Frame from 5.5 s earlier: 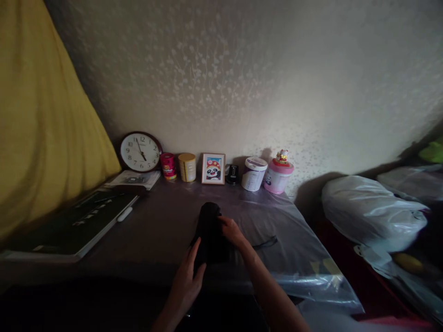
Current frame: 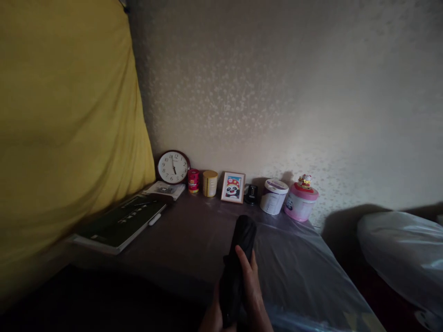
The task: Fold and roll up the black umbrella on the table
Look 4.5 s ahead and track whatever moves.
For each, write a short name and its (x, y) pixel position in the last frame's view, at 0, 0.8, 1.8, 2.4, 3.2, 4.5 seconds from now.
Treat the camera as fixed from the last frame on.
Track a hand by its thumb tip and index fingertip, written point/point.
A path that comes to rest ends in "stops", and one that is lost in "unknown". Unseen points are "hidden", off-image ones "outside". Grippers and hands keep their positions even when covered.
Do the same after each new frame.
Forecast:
black folding umbrella: (236, 267) (236, 265) (232, 265) (233, 258) (233, 259) (228, 259)
left hand: (239, 321)/(230, 273) (232, 288)/(225, 268) (232, 306)/(225, 267) (223, 290)/(223, 254) (220, 285)/(228, 252) (216, 292)/(218, 258)
right hand: (239, 246)/(239, 242) (235, 246)/(240, 242) (234, 249)/(234, 245) (235, 247)/(237, 243) (240, 255)/(239, 254) (235, 239)/(233, 240)

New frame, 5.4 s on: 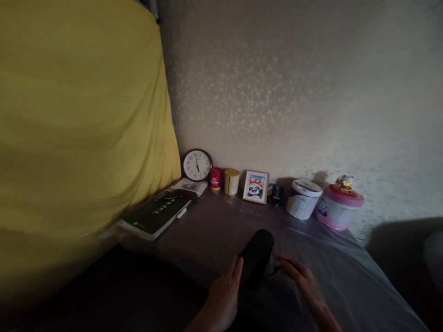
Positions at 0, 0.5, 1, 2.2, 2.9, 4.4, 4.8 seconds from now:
black folding umbrella: (253, 262) (252, 262) (250, 260) (243, 251) (242, 252) (271, 256) (261, 251)
left hand: (230, 297)/(242, 259) (234, 292)/(239, 256) (232, 289)/(235, 255) (211, 273)/(226, 243) (211, 270)/(224, 243) (237, 285)/(232, 294) (242, 282)/(245, 276)

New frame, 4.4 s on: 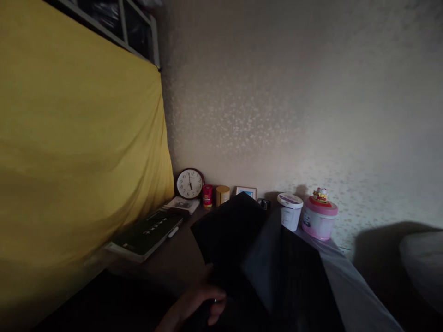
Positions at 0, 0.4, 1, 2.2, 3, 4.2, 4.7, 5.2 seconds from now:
black folding umbrella: (253, 263) (247, 261) (261, 282) (262, 288) (261, 283) (261, 280) (259, 285) (259, 284)
left hand: (223, 293)/(218, 303) (229, 293)/(232, 288) (233, 310)/(236, 269) outside/(241, 289) (256, 327)/(260, 293) (249, 311)/(252, 282) outside/(247, 281) outside/(248, 284)

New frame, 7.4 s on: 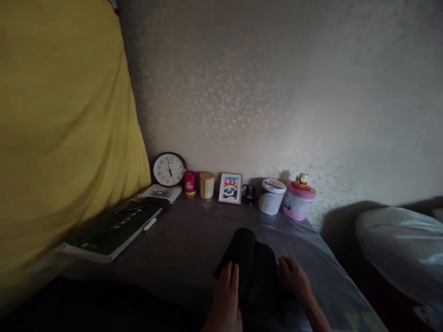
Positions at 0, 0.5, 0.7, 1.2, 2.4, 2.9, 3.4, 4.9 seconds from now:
right hand: (280, 259)/(277, 260) (280, 262)/(276, 265) (278, 257)/(273, 264) (260, 240)/(258, 246) (231, 255)/(224, 256) (255, 231)/(251, 230) (274, 258)/(270, 263) (244, 230)/(242, 233)

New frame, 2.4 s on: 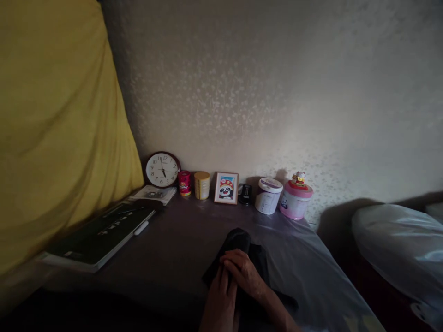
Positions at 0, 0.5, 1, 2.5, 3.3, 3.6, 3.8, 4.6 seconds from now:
left hand: (231, 318)/(235, 275) (226, 310)/(232, 271) (224, 319)/(226, 268) (223, 319)/(227, 271) (229, 309)/(236, 280) (225, 311)/(232, 276) (228, 312)/(231, 274) (218, 319)/(227, 269)
right hand: (226, 261)/(219, 262) (251, 233)/(247, 232) (271, 262)/(267, 267) (239, 233)/(237, 236) (219, 257)/(213, 263) (230, 262)/(222, 262) (229, 258)/(221, 258) (268, 260)/(264, 261)

